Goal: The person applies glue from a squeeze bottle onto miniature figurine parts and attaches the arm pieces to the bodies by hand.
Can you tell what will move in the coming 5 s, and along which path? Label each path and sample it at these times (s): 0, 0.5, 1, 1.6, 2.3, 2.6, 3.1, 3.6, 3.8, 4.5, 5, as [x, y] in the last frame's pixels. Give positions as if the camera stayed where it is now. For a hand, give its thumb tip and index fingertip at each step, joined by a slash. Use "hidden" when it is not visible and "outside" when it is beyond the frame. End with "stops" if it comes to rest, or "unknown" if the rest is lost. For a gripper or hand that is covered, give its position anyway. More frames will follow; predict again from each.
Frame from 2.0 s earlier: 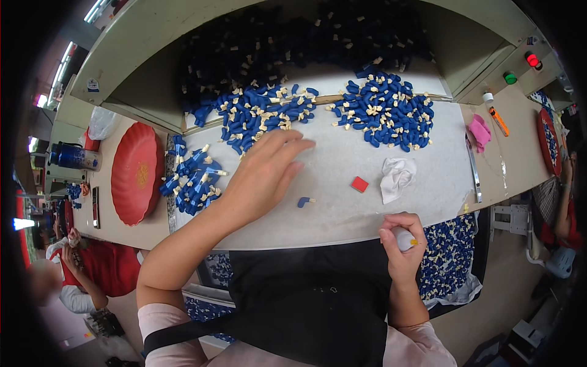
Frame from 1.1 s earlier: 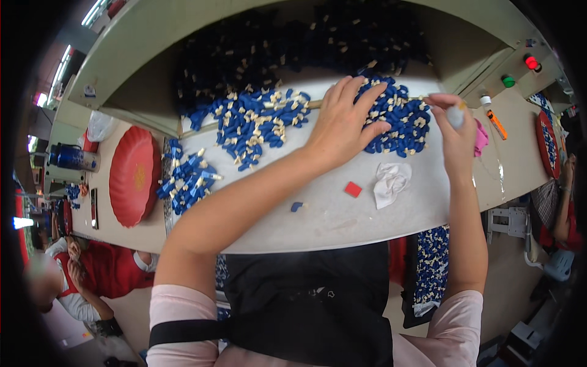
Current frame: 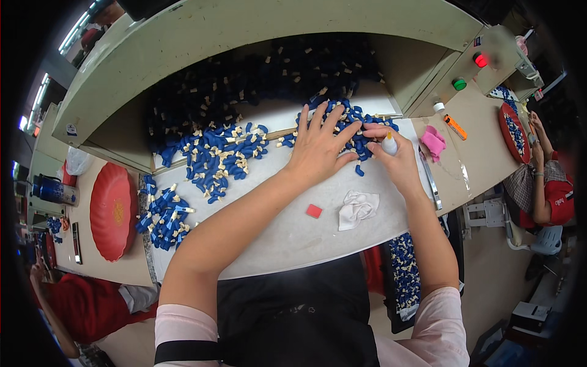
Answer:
glue squeeze bottle with yellow nozzle: [390, 145] [383, 210] [375, 241] [396, 238] [428, 206] [412, 198] [408, 199] [414, 201] [413, 197] [410, 213] [416, 223]
pink cloth: [433, 143] [433, 143] [433, 143] [433, 143] [431, 144] [435, 173] [424, 165] [433, 174] [433, 175] [421, 131] [439, 186]
left hand: [352, 148]/[358, 124] [321, 94]/[314, 87] [316, 97]/[308, 86] [367, 184]/[357, 179] [421, 139]/[410, 137] [420, 165]/[417, 166] [408, 170]/[407, 169] [415, 171]/[411, 174] [418, 168]/[415, 170] [403, 130]/[403, 132] [425, 187]/[424, 187]
right hand: [372, 146]/[368, 136] [363, 202]/[363, 194] [353, 234]/[355, 224] [392, 239]/[398, 222] [425, 204]/[434, 184] [407, 196]/[419, 175] [401, 198]/[416, 179] [405, 200]/[421, 180] [406, 195]/[421, 178] [405, 209]/[414, 194] [422, 217]/[424, 195]

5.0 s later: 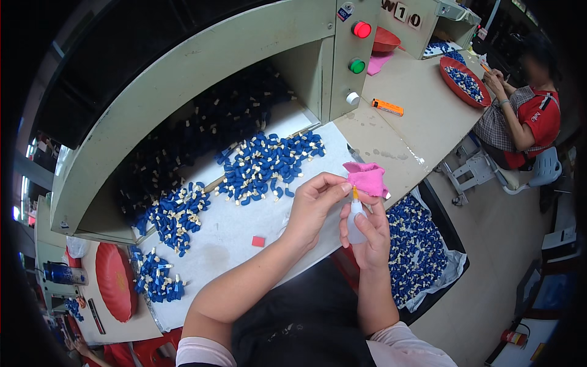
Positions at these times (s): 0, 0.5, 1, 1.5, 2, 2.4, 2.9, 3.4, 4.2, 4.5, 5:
glue squeeze bottle with yellow nozzle: [356, 223] [350, 223] [352, 224] [365, 223] [372, 222] [348, 239] [314, 252] [292, 266] [273, 298] [269, 289] [271, 288]
pink cloth: [367, 178] [361, 179] [374, 202] [363, 122] [357, 125] stops
blue figurine torso with cream neck: hidden hidden hidden hidden hidden hidden hidden [201, 243] [245, 284] [242, 286] [238, 285]
blue figurine legs piece: hidden hidden hidden hidden hidden hidden hidden [201, 263] [239, 301] [238, 298] [233, 293]
left hand: [348, 186]/[350, 186] [342, 187]/[344, 187] [351, 185]/[350, 188] [352, 114]/[353, 117] [224, 125]/[233, 135] [191, 180]/[193, 171] [213, 139]/[205, 132] [192, 250]/[200, 221] [235, 291]/[246, 272] [233, 288]/[242, 279] [228, 287]/[231, 286]
right hand: [359, 216]/[357, 193] [355, 214]/[351, 192] [367, 215]/[348, 200] [377, 216]/[366, 196] [382, 218]/[371, 196] [354, 232]/[343, 209] [318, 245]/[308, 223] [291, 270]/[288, 242] [263, 312]/[283, 285] [260, 301]/[278, 282] [258, 294]/[257, 273]

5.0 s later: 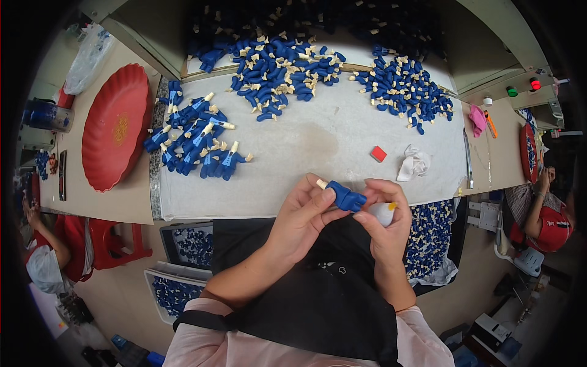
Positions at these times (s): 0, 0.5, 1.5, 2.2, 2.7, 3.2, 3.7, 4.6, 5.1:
glue squeeze bottle with yellow nozzle: [382, 213] [371, 210] [364, 244] [364, 266] [374, 188] [407, 242] [370, 256] [368, 253] [367, 251]
blue figurine torso with cream neck: [337, 192] [332, 193] [327, 246] [303, 259] [300, 201] [322, 212] [322, 215] [322, 213] [319, 209]
blue figurine legs piece: [353, 202] [346, 205] [343, 247] [339, 263] [350, 178] [345, 175] stops
left hand: [326, 189]/[326, 189] [323, 193]/[328, 178] [327, 260]/[324, 242] [310, 266]/[311, 253] [290, 207]/[304, 190] [306, 210]/[323, 199] [306, 215]/[323, 200] [310, 213]/[325, 199] [308, 212]/[321, 196]
right hand: [356, 213]/[371, 188] [335, 214]/[351, 199] [338, 255]/[339, 238] [337, 268]/[343, 257] [361, 187]/[368, 167] [389, 262]/[425, 228] [342, 271]/[382, 251] [342, 264]/[380, 248] [343, 260]/[379, 246]

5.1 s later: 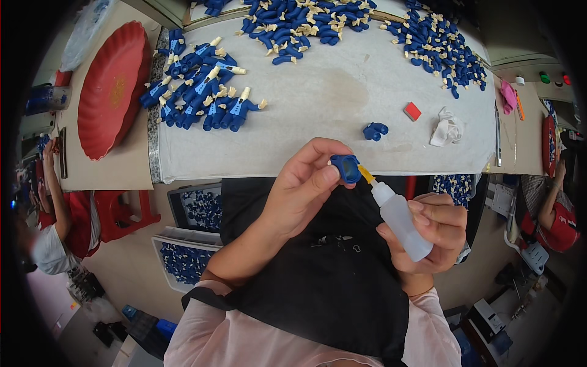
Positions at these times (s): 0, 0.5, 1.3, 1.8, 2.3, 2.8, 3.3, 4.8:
glue squeeze bottle with yellow nozzle: [402, 223] [400, 224] [393, 227] [391, 232] [392, 230] [388, 233] [389, 232] [420, 177]
blue figurine torso with cream neck: [346, 168] [343, 166] [339, 162] [343, 170] [346, 174] [343, 170] [344, 170] [348, 182]
blue figurine legs piece: [375, 131] [375, 131] [375, 131] [375, 131] [375, 131] [375, 131] [375, 131] [378, 185]
right hand: [371, 231]/[417, 218] [369, 233]/[415, 221] [366, 234]/[406, 219] [360, 243]/[403, 227] [362, 237]/[407, 227] [360, 242]/[401, 227] [362, 240]/[402, 228] [388, 180]/[393, 168]

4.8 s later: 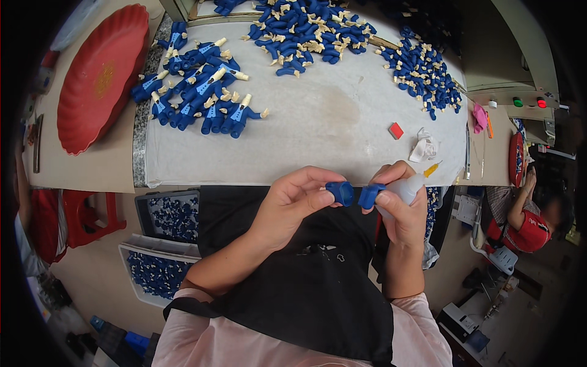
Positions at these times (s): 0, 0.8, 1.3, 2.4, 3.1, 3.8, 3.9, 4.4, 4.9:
glue squeeze bottle with yellow nozzle: [406, 189] [401, 197] [390, 200] [380, 186] [385, 178] [388, 208] [387, 205] [400, 189] [387, 230]
blue figurine torso with cream neck: [340, 193] [346, 202] [346, 214] [341, 187] [343, 189] [342, 209] [342, 206] [353, 185] [365, 172]
blue figurine legs piece: [370, 195] [363, 204] [362, 212] [357, 191] [360, 186] [362, 210] [362, 207] [373, 188] [372, 192]
left hand: [328, 195]/[340, 178] [336, 207]/[347, 189] [338, 216]/[349, 200] [341, 199]/[346, 176] [338, 199]/[349, 175] [340, 221]/[346, 203] [341, 217]/[346, 200] [350, 198]/[360, 177] [359, 160]/[367, 147]
right hand: [378, 191]/[381, 181] [365, 206]/[374, 192] [365, 215]/[369, 205] [358, 188]/[358, 188] [360, 194]/[363, 186] [355, 228]/[368, 207] [354, 223]/[368, 203] [367, 199]/[378, 185] [381, 206]/[387, 195]

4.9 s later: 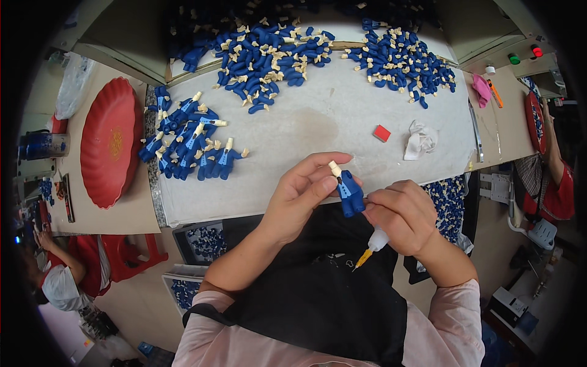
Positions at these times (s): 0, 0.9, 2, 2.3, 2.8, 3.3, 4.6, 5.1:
glue squeeze bottle with yellow nozzle: [378, 240] [391, 179] [376, 226] [388, 224] [413, 225] [403, 239] [382, 231] [375, 265]
blue figurine torso with cream neck: [346, 186] [341, 178] [334, 207] [348, 233] [378, 222] [363, 246] [341, 240] [339, 273]
blue figurine legs piece: [353, 206] [356, 181] [345, 215] [360, 236] [391, 227] [376, 248] [358, 242] [352, 272]
left hand: [334, 177]/[347, 160] [326, 184]/[339, 173] [327, 213]/[333, 194] [348, 243]/[358, 224] [379, 234]/[383, 213] [361, 257]/[368, 242] [342, 253]/[350, 236] [337, 287]/[339, 272]
right hand: [371, 216]/[371, 205] [359, 189]/[368, 178] [351, 223]/[350, 214] [366, 233]/[367, 221] [386, 233]/[395, 220] [377, 251]/[384, 238] [357, 247]/[360, 236] [351, 279]/[354, 266]

